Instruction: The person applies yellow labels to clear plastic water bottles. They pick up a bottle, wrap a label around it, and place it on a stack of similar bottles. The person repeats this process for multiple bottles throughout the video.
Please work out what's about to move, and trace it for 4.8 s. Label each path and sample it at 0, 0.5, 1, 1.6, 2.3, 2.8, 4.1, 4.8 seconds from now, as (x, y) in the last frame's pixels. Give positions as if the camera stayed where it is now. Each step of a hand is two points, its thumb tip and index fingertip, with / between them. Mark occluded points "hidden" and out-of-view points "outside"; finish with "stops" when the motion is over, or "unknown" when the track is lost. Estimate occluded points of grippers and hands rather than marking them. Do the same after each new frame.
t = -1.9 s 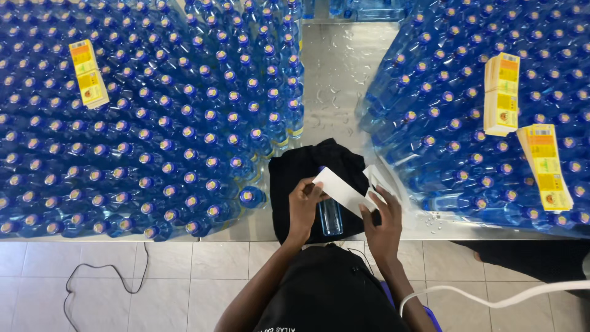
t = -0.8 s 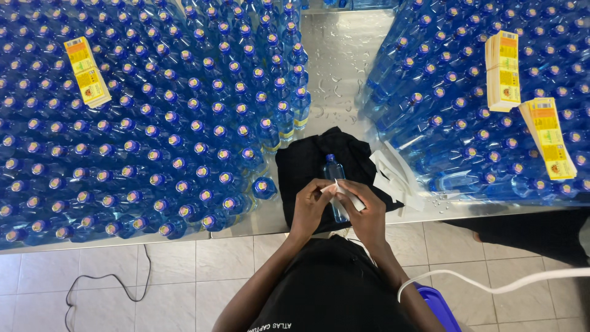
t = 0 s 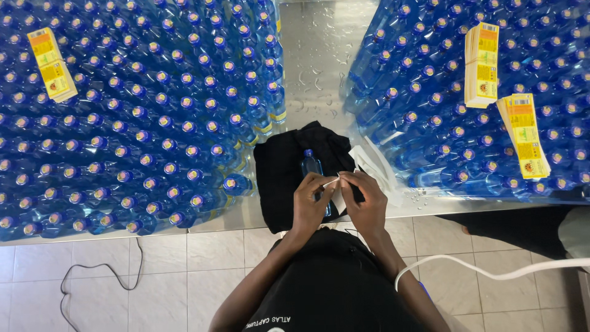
yellow bottle label: (336, 186) (346, 182) (329, 175) (334, 182) (345, 187) (394, 187) (309, 176) (330, 182)
white label backing strip: hidden hidden hidden hidden hidden (354, 170) (379, 173) (379, 173)
left hand: (335, 185)/(337, 177) (345, 183)/(348, 174) (309, 165)/(309, 160) (310, 180)/(301, 161) (336, 180)/(339, 172) (333, 152)/(336, 154) (303, 192)/(296, 177) (299, 209)/(299, 207)
right hand: (341, 180)/(340, 174) (349, 177)/(350, 175) (360, 200)/(357, 192) (353, 175)/(349, 175) (342, 182)/(339, 178) (408, 200)/(409, 194) (317, 196)/(313, 190) (339, 182)/(340, 179)

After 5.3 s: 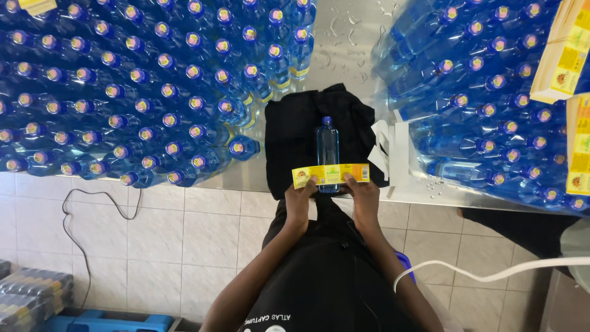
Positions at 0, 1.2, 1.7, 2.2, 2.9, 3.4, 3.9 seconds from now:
clear blue-capped water bottle: (328, 154) (328, 154) (328, 154) (328, 155) (322, 153) (346, 152) (394, 153)
yellow bottle label: (330, 174) (329, 176) (330, 175) (336, 174) (342, 171) (354, 175) (361, 155)
left hand: (318, 177)/(314, 181) (320, 176)/(315, 184) (323, 175)/(316, 180) (308, 174)/(313, 176) (337, 148)/(313, 135) (362, 161)/(333, 128) (367, 193)/(365, 161)
right hand: (345, 175)/(348, 175) (341, 176)/(345, 176) (339, 177)/(348, 173) (334, 185)/(355, 173) (337, 190)/(348, 168) (335, 178)/(354, 145) (363, 165)/(380, 141)

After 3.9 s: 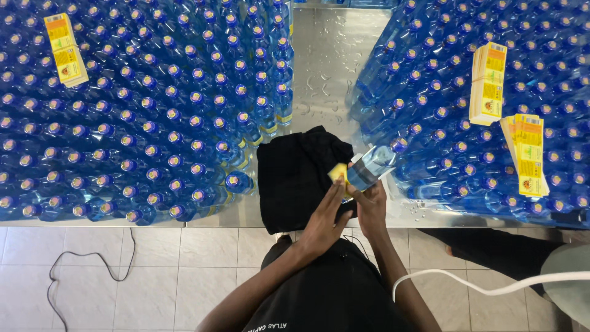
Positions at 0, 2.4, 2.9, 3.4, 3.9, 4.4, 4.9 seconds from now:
clear blue-capped water bottle: hidden hidden (385, 127) (385, 127) (385, 120) (342, 123) (316, 198)
yellow bottle label: hidden hidden (544, 148) (537, 156) (553, 163) (463, 168) (347, 181)
left hand: (352, 211)/(347, 182) (302, 226)/(300, 207) (343, 203)/(349, 193) (423, 199)/(433, 185) (385, 135)/(384, 101) (339, 125)/(316, 113) (321, 177)/(305, 178)

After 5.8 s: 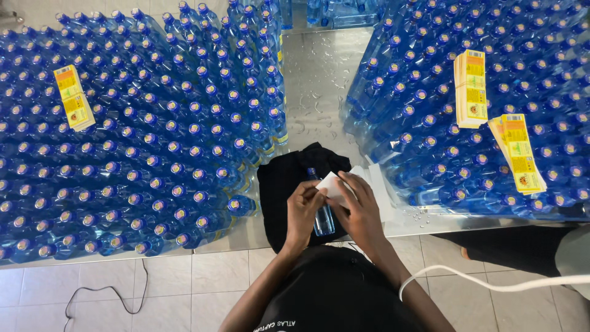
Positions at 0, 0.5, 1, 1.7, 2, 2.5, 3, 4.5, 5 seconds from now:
yellow bottle label: (334, 186) (331, 191) (344, 206) (333, 195) (340, 206) (348, 200) (373, 228) (318, 206) (324, 215)
white label backing strip: hidden hidden hidden hidden hidden hidden (361, 205) (370, 183) (370, 183)
left hand: (325, 191)/(322, 182) (329, 191)/(330, 187) (342, 197)/(344, 192) (326, 187)/(320, 172) (331, 193)/(323, 179) (354, 213)/(348, 192) (351, 192)/(352, 206) (304, 205)/(307, 202) (313, 220)/(316, 222)
right hand: (328, 198)/(335, 180) (330, 199)/(332, 182) (346, 190)/(348, 188) (373, 192)/(368, 185) (355, 196)/(353, 194) (352, 205)/(346, 201) (378, 216)/(376, 210) (354, 227)/(349, 214) (343, 217)/(339, 216)

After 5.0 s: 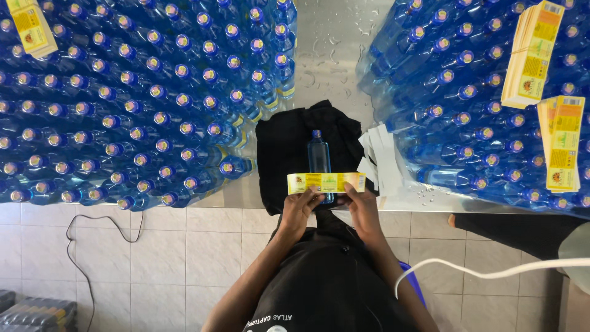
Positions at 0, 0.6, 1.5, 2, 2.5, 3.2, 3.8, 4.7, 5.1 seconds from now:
clear blue-capped water bottle: (320, 166) (320, 166) (320, 166) (323, 163) (319, 170) (316, 175) (363, 158) outside outside
yellow bottle label: (326, 183) (320, 187) (322, 187) (325, 184) (338, 189) (332, 195) (338, 172) (319, 21) outside
left hand: (314, 187)/(317, 189) (310, 188)/(306, 192) (314, 189)/(307, 195) (320, 188)/(312, 192) (292, 176)/(302, 171) (331, 176)/(310, 160) (348, 209)/(331, 177) (300, 220)/(280, 194) (286, 215)/(274, 198)
right hand: (346, 185)/(342, 183) (334, 187)/(337, 188) (336, 186)/(340, 187) (325, 194)/(343, 178) (334, 208)/(352, 182) (327, 198)/(341, 171) (327, 178)/(340, 154) (316, 15)/(331, 3) outside

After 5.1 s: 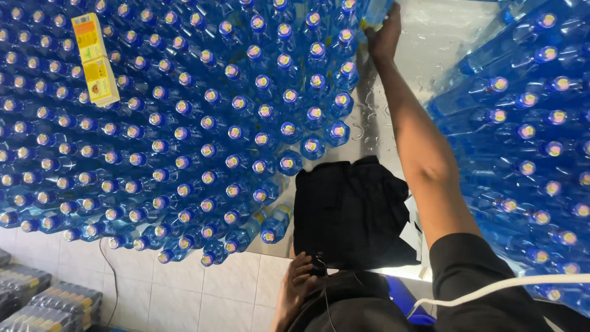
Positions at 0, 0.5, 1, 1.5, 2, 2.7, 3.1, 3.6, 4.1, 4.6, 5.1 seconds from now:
clear blue-capped water bottle: hidden hidden (474, 205) (431, 198) (361, 235) (362, 261) stops
yellow bottle label: hidden outside outside outside (451, 267) (389, 280) (381, 287) (384, 293) (399, 282) (379, 284) (392, 286)
left hand: (315, 278)/(303, 253) (364, 237)/(369, 227) (466, 209)/(469, 174) (415, 198)/(393, 169) (369, 220)/(354, 207) (362, 239)/(360, 227) (372, 259)/(371, 248) (376, 258)/(371, 246) (379, 253)/(381, 244) (373, 246)/(366, 219) (366, 278)/(373, 263)
right hand: (364, 25)/(384, 1) (532, 228)/(528, 216) outside outside (454, 273)/(460, 260) (392, 276)/(412, 266) (369, 264)/(380, 251) (374, 272)/(381, 258) (414, 261)/(413, 259) (422, 280)/(429, 260) (408, 264)/(403, 258)

